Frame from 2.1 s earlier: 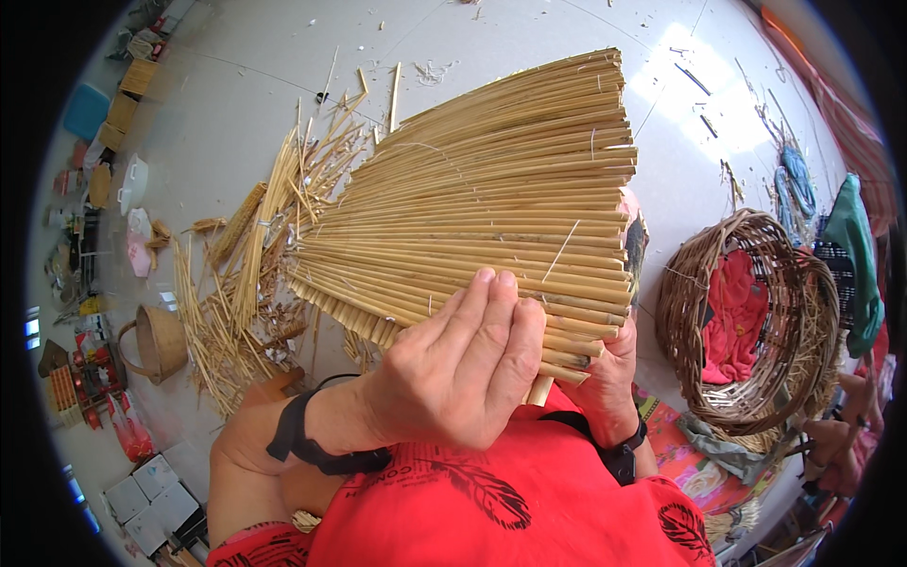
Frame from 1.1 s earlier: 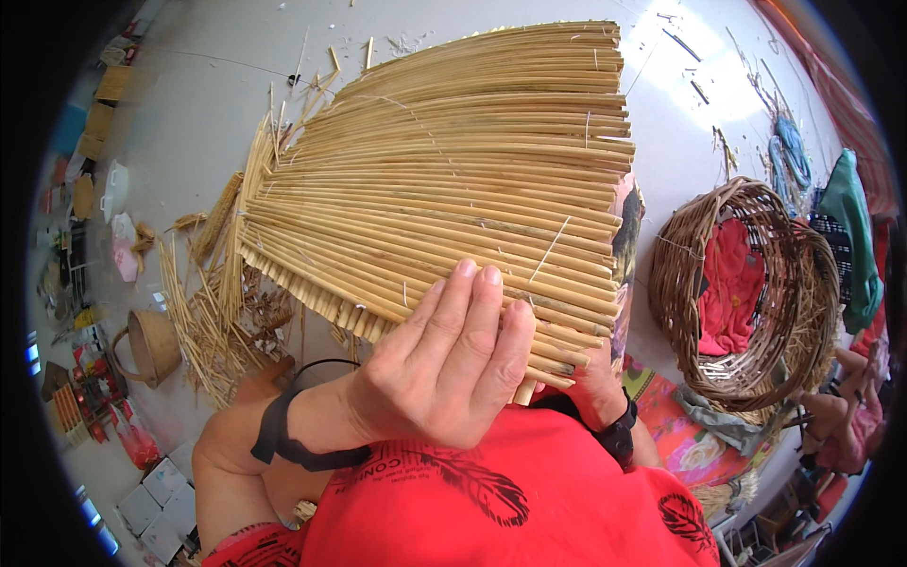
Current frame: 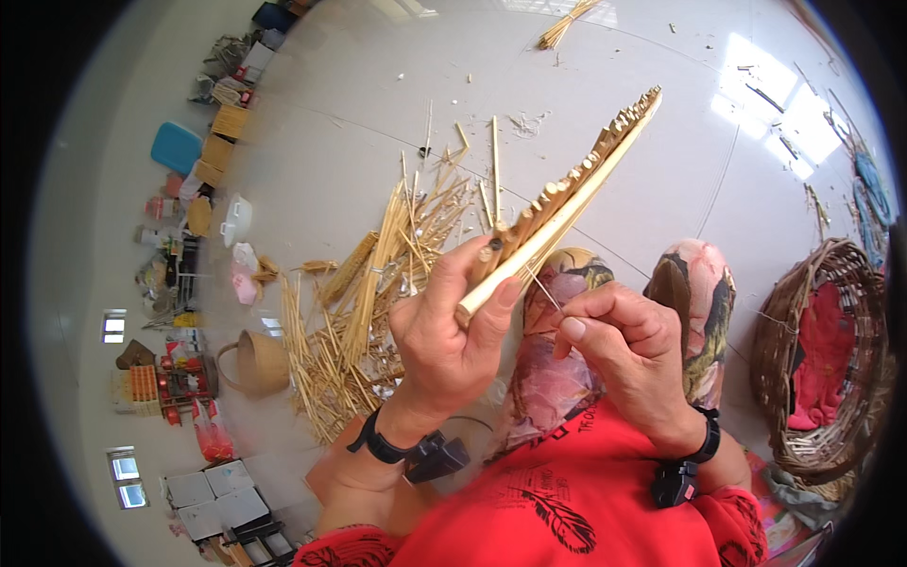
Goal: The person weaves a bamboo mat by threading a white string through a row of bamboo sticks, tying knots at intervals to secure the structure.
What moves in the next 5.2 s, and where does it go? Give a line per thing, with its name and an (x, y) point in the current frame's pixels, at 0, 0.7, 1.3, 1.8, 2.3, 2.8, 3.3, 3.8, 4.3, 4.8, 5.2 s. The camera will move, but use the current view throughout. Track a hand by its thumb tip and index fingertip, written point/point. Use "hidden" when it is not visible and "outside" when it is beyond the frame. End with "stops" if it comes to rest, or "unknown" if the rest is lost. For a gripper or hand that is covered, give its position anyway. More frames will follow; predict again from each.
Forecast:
fan-shaped bamboo stick mat: (560, 210) (542, 204) (588, 219) (593, 272) stops
thin white string: (547, 293) (511, 266) (575, 315) hidden hidden hidden hidden hidden hidden hidden hidden
left hand: (516, 282)/(488, 245) (476, 264)/(447, 232) (567, 330)/(526, 285) (609, 393)/(609, 359) (614, 388)/(612, 357) (616, 387)/(615, 360) (619, 386)/(621, 360) (619, 386)/(621, 357) (633, 401)/(615, 349) stops
right hand: (567, 326)/(558, 322) (546, 288)/(527, 275) (596, 337)/(587, 324) (656, 395)/(654, 389) (657, 389)/(643, 368) (656, 388)/(647, 358) (658, 395)/(639, 366) (662, 402)/(638, 378) (651, 393)/(638, 371) (661, 393)/(654, 386) (654, 388)/(643, 382)

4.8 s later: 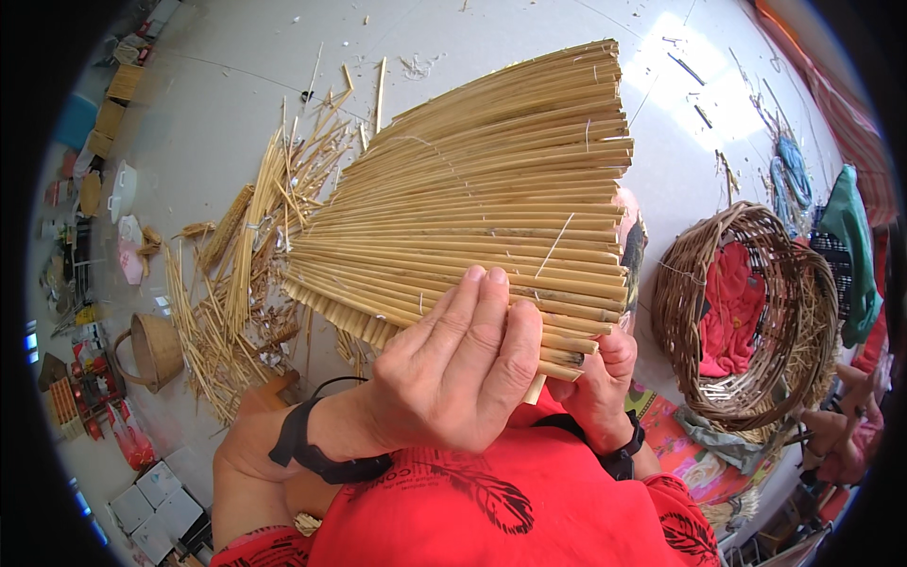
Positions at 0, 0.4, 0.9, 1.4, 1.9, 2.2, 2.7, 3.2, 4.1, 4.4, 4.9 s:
fan-shaped bamboo stick mat: (482, 213) (481, 212) (479, 216) (479, 209) (474, 213) (484, 190) (477, 113) (476, 109) (495, 191) (493, 198) (492, 201)
thin white string: hidden hidden hidden hidden hidden (538, 325) (433, 215) (430, 210) hidden hidden hidden
left hand: (540, 363)/(515, 298) (534, 362)/(510, 300) (533, 359)/(513, 299) (522, 348)/(502, 290) (526, 350)/(509, 290) (490, 295)/(472, 229) (396, 199)/(383, 150) (396, 200)/(375, 152) (529, 340)/(517, 281) (531, 343)/(523, 284) (535, 346)/(523, 286)
right hand: (564, 344)/(556, 337) (555, 339)/(542, 333) (562, 340)/(543, 324) (544, 338)/(533, 301) (554, 333)/(532, 303) (562, 334)/(553, 335) (486, 226)/(458, 199) (472, 225)/(453, 194) (560, 335)/(563, 329) (571, 322)/(569, 316) (566, 348)/(550, 330)

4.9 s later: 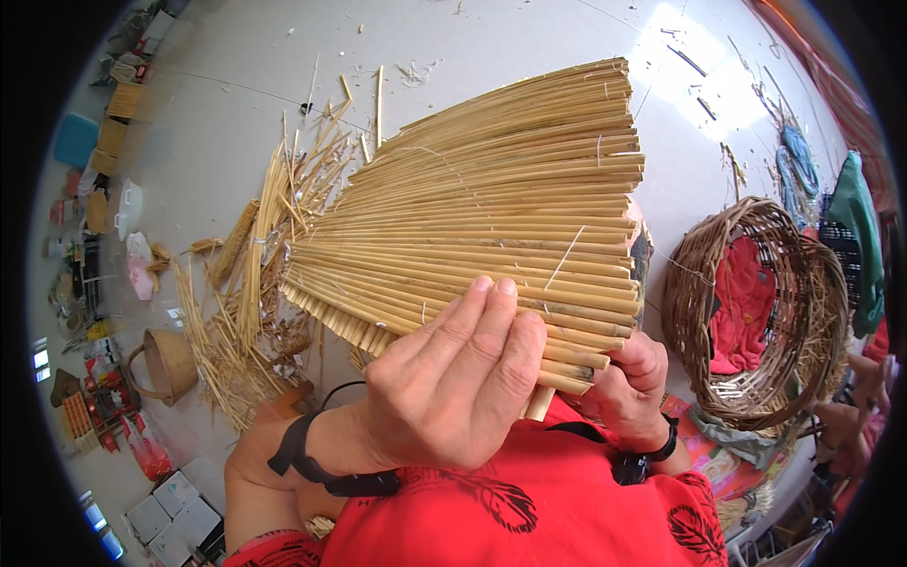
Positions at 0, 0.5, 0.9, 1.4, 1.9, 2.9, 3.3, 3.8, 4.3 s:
left hand: (537, 368)/(522, 311) (536, 363)/(519, 311) (527, 351)/(529, 315) (535, 361)/(525, 306) (538, 365)/(520, 308) (530, 354)/(533, 309) (539, 364)/(525, 306) (540, 365)/(525, 308) (529, 371)/(532, 328)
right hand: (570, 365)/(553, 348) (574, 349)/(567, 337) (582, 358)/(561, 346) (580, 352)/(565, 337) (583, 351)/(554, 331) (576, 363)/(562, 314) (573, 356)/(557, 311) (576, 350)/(554, 315) (593, 343)/(569, 306)

